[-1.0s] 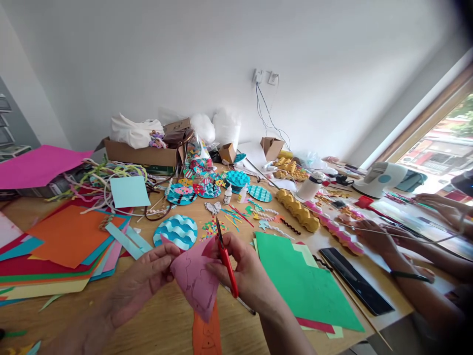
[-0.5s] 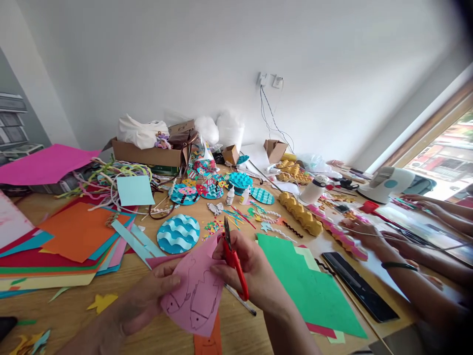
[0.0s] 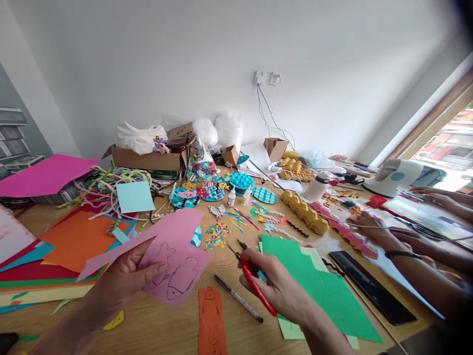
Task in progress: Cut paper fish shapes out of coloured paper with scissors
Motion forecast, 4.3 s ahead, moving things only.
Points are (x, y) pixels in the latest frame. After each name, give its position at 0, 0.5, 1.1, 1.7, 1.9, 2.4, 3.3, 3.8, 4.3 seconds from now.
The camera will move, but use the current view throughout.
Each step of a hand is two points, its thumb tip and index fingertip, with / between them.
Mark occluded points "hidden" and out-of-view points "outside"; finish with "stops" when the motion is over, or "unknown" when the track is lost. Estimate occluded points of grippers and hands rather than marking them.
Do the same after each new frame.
pink paper with fish drawings: (169, 251) (168, 250) (169, 255) (171, 258) (173, 258) (172, 259) (175, 270) (177, 274) (177, 270)
red-handled scissors: (251, 276) (231, 282) (226, 285) (224, 288) (223, 286) (221, 286) (221, 291) stops
left hand: (169, 261)/(173, 237) (165, 260)/(164, 227) (171, 263)/(174, 239) (173, 271)/(173, 244) (176, 273)/(177, 243) (177, 272)/(177, 243) (179, 285)/(188, 272) (181, 287)/(188, 272) (185, 287)/(192, 272)
right hand: (236, 272)/(245, 279) (227, 281)/(230, 284) (224, 284)/(230, 290) (223, 285)/(226, 290) (223, 287)/(226, 290) (223, 288)/(227, 294) (222, 292)/(228, 293) (222, 293)/(230, 297) (221, 296)/(227, 297)

